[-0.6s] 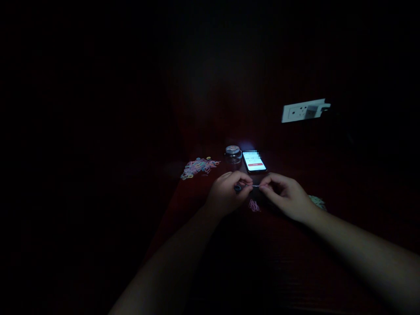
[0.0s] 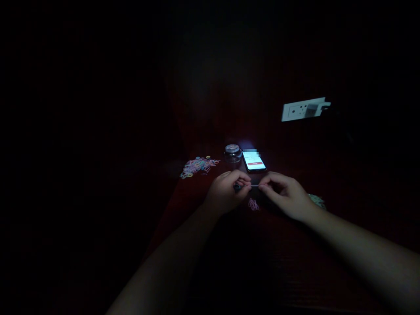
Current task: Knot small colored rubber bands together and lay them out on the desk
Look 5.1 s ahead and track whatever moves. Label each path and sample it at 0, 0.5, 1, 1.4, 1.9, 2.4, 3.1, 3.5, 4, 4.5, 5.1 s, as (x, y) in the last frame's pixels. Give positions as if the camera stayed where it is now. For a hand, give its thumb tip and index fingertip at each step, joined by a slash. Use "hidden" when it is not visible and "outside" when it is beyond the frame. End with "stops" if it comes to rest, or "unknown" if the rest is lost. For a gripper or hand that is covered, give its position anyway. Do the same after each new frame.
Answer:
left hand: (249, 188)/(249, 182) (248, 188)/(250, 184) (248, 188)/(250, 184) (248, 188)/(251, 185) (247, 190)/(251, 186) (248, 190)/(251, 187) (250, 191)/(252, 189) (249, 190)/(251, 189) (250, 190)/(251, 190) (252, 192)/(254, 190) (249, 192)/(250, 192)

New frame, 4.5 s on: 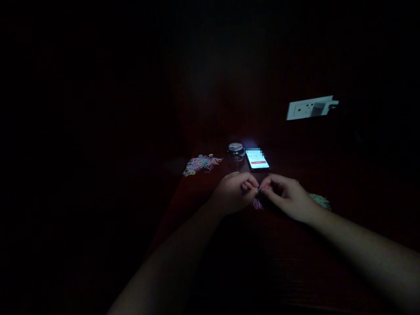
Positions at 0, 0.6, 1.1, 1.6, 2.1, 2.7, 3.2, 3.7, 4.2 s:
pink rubber band: (259, 190) (259, 190) (259, 188) (259, 187) (257, 192) (256, 200) (255, 201) stops
left hand: (256, 191)/(258, 189) (253, 191)/(254, 191) (254, 190)/(253, 190) (253, 190)/(254, 189) (253, 192)/(254, 193) (253, 200)/(255, 199) (251, 200)/(253, 196) (256, 205)/(254, 201) (256, 203)/(253, 201)
right hand: (262, 189)/(262, 193) (262, 188)/(262, 192) (263, 187)/(263, 190) (263, 187)/(262, 190) (265, 185)/(264, 187) (267, 181)/(266, 183) (264, 197)/(260, 200) (262, 203)/(259, 206) (264, 200)/(263, 206)

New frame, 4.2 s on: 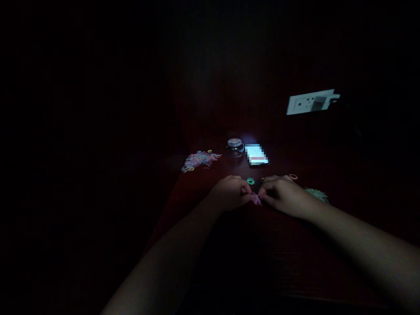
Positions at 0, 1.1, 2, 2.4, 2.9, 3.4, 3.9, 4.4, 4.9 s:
left hand: (254, 198)/(251, 196) (205, 173)/(205, 168) (251, 181)/(247, 179) (254, 183)/(251, 181) (252, 185)/(253, 180) (251, 192)/(255, 185) stops
right hand: (262, 195)/(261, 201) (261, 191)/(255, 194) (260, 187)/(255, 183) (260, 185)/(257, 188) (260, 184)/(259, 187) (260, 186)/(258, 189) (258, 188)/(258, 191) stops

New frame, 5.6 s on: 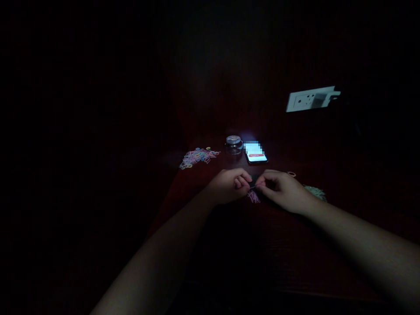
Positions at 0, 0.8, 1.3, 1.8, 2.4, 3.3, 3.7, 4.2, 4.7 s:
pink rubber band: (253, 187) (253, 186) (253, 187) (254, 187) (254, 186) (257, 195) stops
left hand: (247, 189)/(251, 183) (248, 188)/(251, 182) (248, 188)/(251, 181) (250, 189)/(253, 183) (248, 189)/(252, 183) (245, 187)/(248, 183) (246, 196)/(245, 194) (251, 199)/(250, 199) (249, 197)/(249, 198)
right hand: (257, 187)/(258, 190) (259, 186)/(259, 190) (257, 188)/(257, 189) (257, 189)/(258, 192) (258, 186)/(257, 189) (262, 196)/(261, 200) (265, 193)/(258, 198) (259, 196)/(256, 198) (261, 192)/(259, 197)

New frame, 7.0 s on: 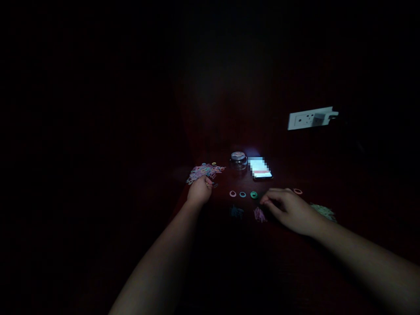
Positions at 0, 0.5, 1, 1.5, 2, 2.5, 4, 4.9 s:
purple rubber band: hidden hidden hidden hidden (255, 198) (258, 201) (260, 200) (282, 209)
left hand: (210, 186)/(211, 185) (204, 179)/(207, 178) (205, 184)/(207, 181) (204, 183)/(203, 186) (253, 197)/(251, 200) (256, 201)/(255, 202) (253, 203)/(253, 203) (211, 186)/(213, 185)
right hand: (264, 201)/(261, 207) (263, 201)/(262, 207) (264, 202)/(261, 207) (267, 195)/(263, 198) (261, 201)/(258, 197) (261, 200)/(262, 204) (266, 199)/(269, 204) (285, 207)/(284, 209)

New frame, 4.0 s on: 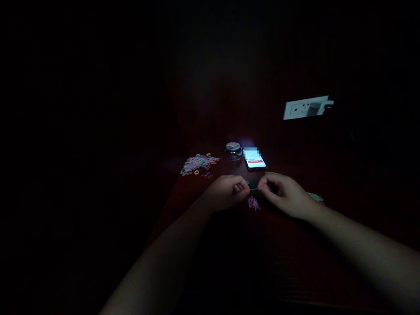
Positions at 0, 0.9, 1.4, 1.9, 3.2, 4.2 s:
purple rubber band: (254, 189) (275, 197) hidden hidden hidden hidden
thin pale rubber band: hidden hidden hidden hidden (204, 169) (256, 186)
left hand: (247, 192)/(247, 192) (206, 177)/(207, 175) (204, 179)/(206, 176) (203, 178)/(204, 178) (206, 172)/(206, 171) (257, 192)/(252, 183)
right hand: (261, 188)/(263, 192) (278, 195)/(277, 198) (275, 197)/(269, 198) (271, 187)/(265, 188) (273, 178)/(269, 179) (259, 187)/(257, 188)

